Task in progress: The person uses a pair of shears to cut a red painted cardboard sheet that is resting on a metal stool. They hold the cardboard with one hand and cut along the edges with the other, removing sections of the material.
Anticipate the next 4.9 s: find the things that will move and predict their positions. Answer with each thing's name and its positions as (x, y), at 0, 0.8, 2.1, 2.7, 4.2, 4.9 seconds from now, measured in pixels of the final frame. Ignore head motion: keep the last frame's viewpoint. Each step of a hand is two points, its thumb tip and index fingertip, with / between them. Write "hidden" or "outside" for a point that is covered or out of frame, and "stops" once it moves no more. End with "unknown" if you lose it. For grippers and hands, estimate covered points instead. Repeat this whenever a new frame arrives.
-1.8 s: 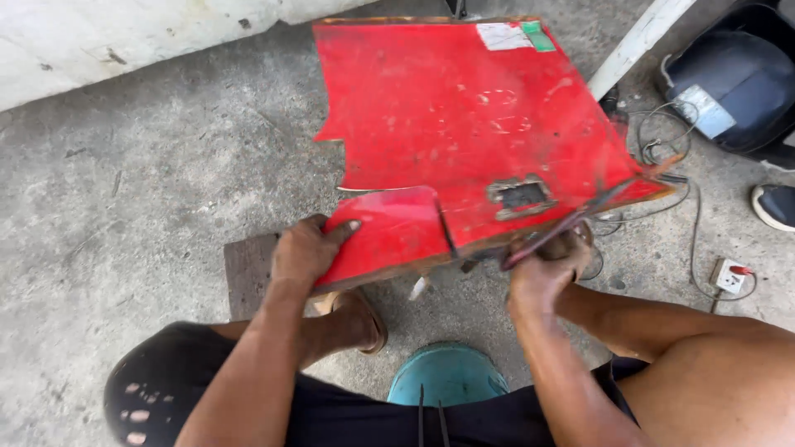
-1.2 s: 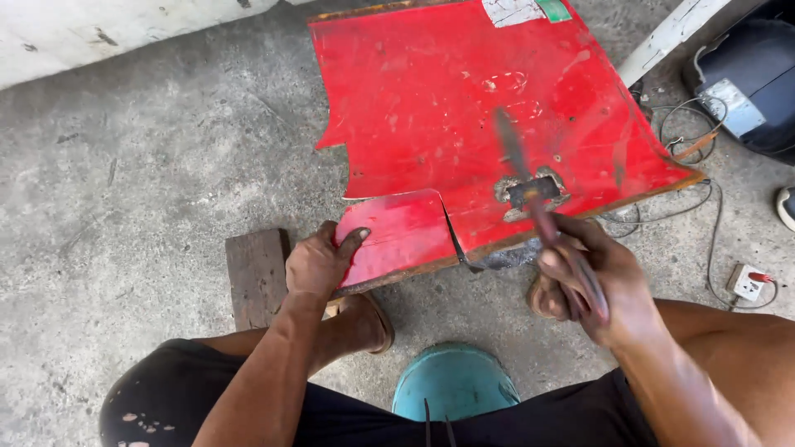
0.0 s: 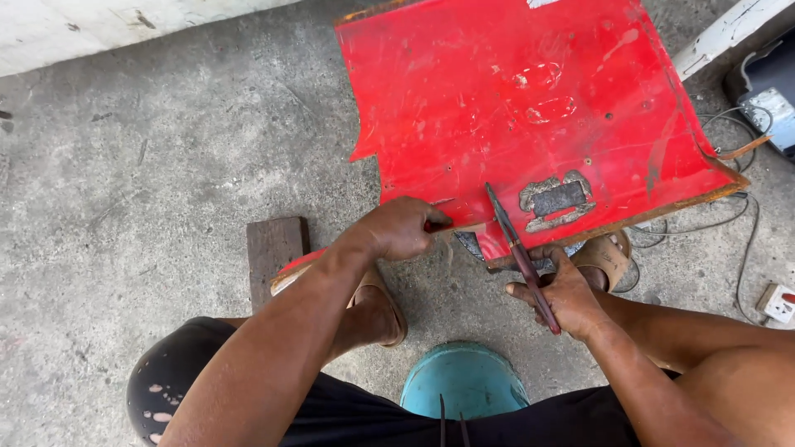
large red sheet with stickers: (519, 118) (514, 122) (516, 125) (508, 116) (475, 108) (477, 110)
small pointed red sheet piece with yellow back: (342, 248) (359, 262) (409, 255) (412, 254) (547, 280) (546, 274)
metal shears with maroon handles: (519, 255) (514, 276) (500, 277) (498, 269) (627, 227) (673, 285)
left hand: (425, 240)/(449, 227) (436, 259)/(451, 247) (529, 294)/(520, 277) (530, 293)/(518, 277) (407, 189)/(419, 190) (426, 202)/(419, 202)
right hand: (505, 290)/(529, 262) (518, 292)/(513, 319) (503, 294)/(511, 298) (545, 274)/(507, 295) (647, 223)/(649, 232) (718, 296)/(683, 277)

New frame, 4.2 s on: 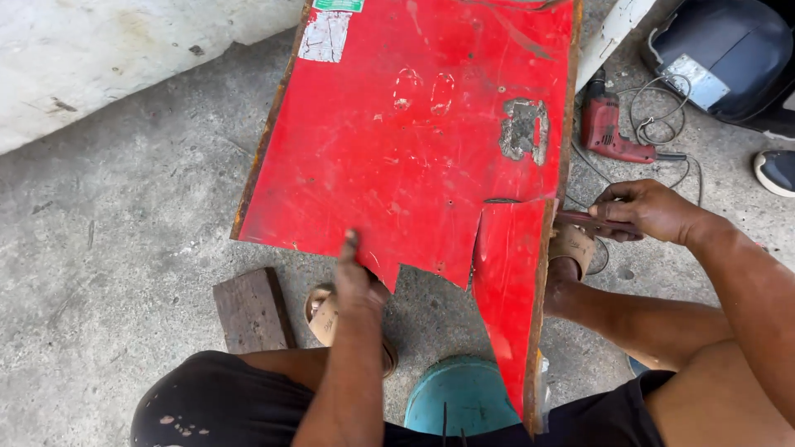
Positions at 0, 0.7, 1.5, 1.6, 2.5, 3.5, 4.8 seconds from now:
large red sheet with stickers: (404, 137) (407, 137) (408, 159) stops
small pointed red sheet piece with yellow back: (512, 286) (511, 279) (568, 239) (569, 239) (571, 214) stops
metal shears with maroon handles: (574, 220) (631, 264) (534, 276) (532, 267) (540, 241) (526, 241) (529, 238)
left hand: (355, 227)/(370, 224) (378, 235)/(373, 235) (410, 244)/(404, 241) (410, 246)/(403, 243) (414, 237)/(410, 236) (423, 258)/(449, 266) (572, 270)/(540, 270)
right hand: (590, 212)/(595, 220) (673, 267)/(639, 254) (546, 316)/(530, 328) (546, 302)/(528, 309) (559, 258)/(531, 263) (509, 265)/(521, 255) (587, 238)/(535, 243)

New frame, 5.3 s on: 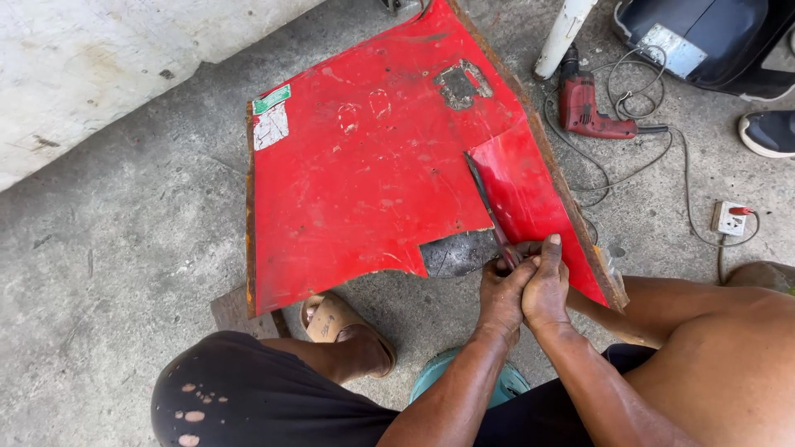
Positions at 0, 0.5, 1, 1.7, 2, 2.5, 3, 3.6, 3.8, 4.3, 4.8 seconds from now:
large red sheet with stickers: (363, 168) (347, 147) (361, 138) (268, 114) (293, 148) (290, 167) stops
small pointed red sheet piece with yellow back: (532, 199) (528, 175) (528, 175) (528, 175) (528, 175) (528, 175) (573, 222) (550, 87) (464, 163) (438, 189) (385, 179)
metal shears with maroon handles: (497, 227) (489, 227) (492, 232) (600, 164) (521, 192) (372, 174) (221, 233) (293, 195) (292, 183) (355, 189) (496, 140)
left hand: (552, 268)/(521, 267) (507, 284)/(483, 273) (347, 161)/(349, 166) (252, 155)/(246, 154) (266, 209)/(281, 229) (372, 142)/(373, 129) (229, 191)/(240, 174) (292, 147)/(306, 140) (285, 129)/(293, 126) (336, 130)/(355, 136) (480, 52)/(521, 55)
right hand: (545, 232)/(509, 241) (516, 239)/(502, 263) (510, 247)/(504, 264) (627, 203)/(614, 204) (546, 221)/(539, 225) (581, 99)/(580, 106) (585, 268)/(618, 262) (616, 157)/(633, 177) (554, 190)/(541, 182) (510, 204)/(500, 183) (484, 221)/(502, 160)

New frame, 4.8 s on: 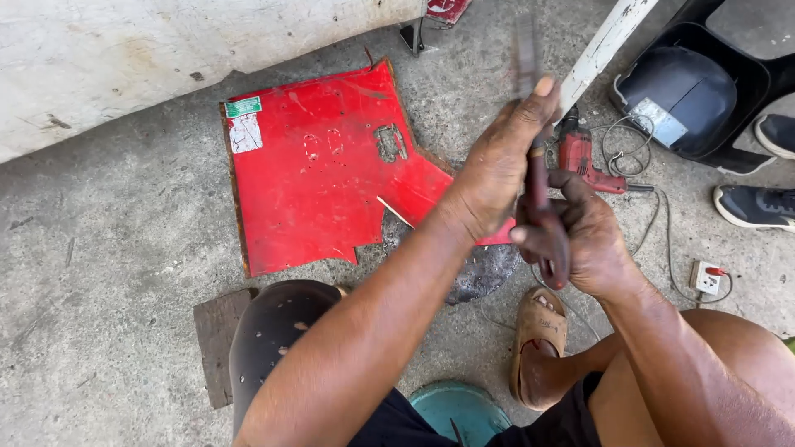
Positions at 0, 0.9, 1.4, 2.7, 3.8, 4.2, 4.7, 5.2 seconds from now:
small pointed red sheet piece with yellow back: (422, 192) (425, 226) (418, 211) (427, 194) (404, 200) (397, 167) (413, 130) (427, 136)
metal shears with maroon handles: (537, 168) (660, 163) (510, 335) (492, 327) (553, 226) (525, 187) (540, 182) (538, 159)
round gray metal stool: (466, 248) (466, 248) (466, 248) (466, 248) (466, 248) (469, 182) (479, 167) (473, 151)
left hand: (545, 86)/(566, 97) (410, 229)/(396, 233) (393, 219)/(404, 228) (387, 198)/(406, 202) (384, 215)/(382, 219) (377, 190)/(382, 193) (397, 161)/(400, 164) (408, 152)/(412, 156)
right hand: (514, 241)/(534, 188) (690, 217)/(614, 180) (541, 388)/(498, 370) (494, 367)/(487, 324) (517, 250)/(535, 246) (496, 210)/(521, 199) (499, 202)/(529, 189) (524, 187)/(538, 168)

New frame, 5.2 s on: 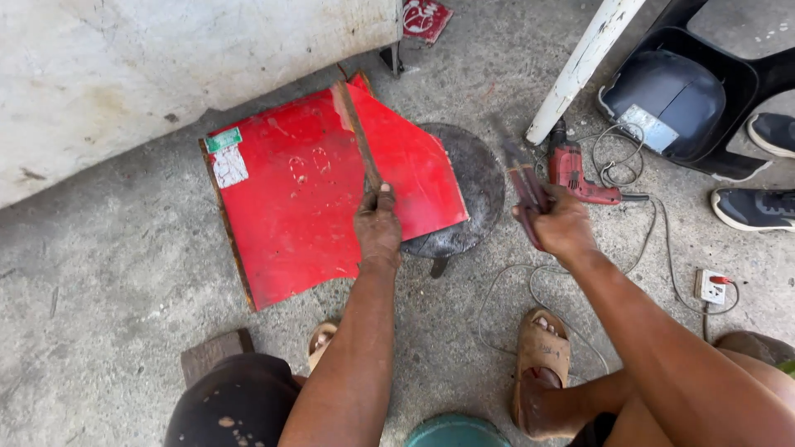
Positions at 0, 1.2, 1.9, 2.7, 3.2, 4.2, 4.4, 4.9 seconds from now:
small pointed red sheet piece with yellow back: (407, 168) (410, 199) (409, 198) stops
metal shears with maroon handles: (524, 184) (481, 334) (477, 320) (474, 311) stops
left hand: (389, 185)/(394, 188) (436, 248)/(433, 249) (432, 245)/(430, 243) (431, 244)/(430, 242) (430, 243)/(428, 239) (430, 243)/(430, 242) stops
right hand: (511, 214)/(525, 193) (478, 362)/(477, 357) (471, 342)/(470, 343) (466, 334)/(468, 331) (467, 335)/(468, 334) (464, 334)/(466, 329) stops

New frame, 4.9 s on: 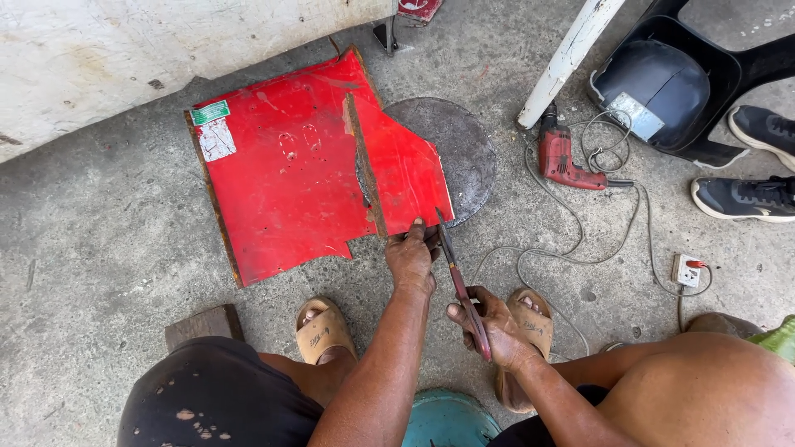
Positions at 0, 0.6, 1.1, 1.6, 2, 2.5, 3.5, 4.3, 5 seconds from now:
left hand: (420, 220)/(420, 223) (478, 261)/(465, 263) (463, 257)/(459, 263) (464, 253)/(459, 260) (472, 248)/(467, 260) (412, 217)/(418, 224) (415, 217)/(417, 222) (418, 216)/(419, 219) (447, 217)/(439, 235)
right hand: (448, 307)/(456, 305) (447, 311)/(454, 303) (463, 314)/(463, 300) (460, 313)/(459, 320) (465, 313)/(462, 318) (498, 297)/(465, 295) (468, 306)/(459, 299) (459, 298)/(455, 291) (457, 302)/(455, 295)

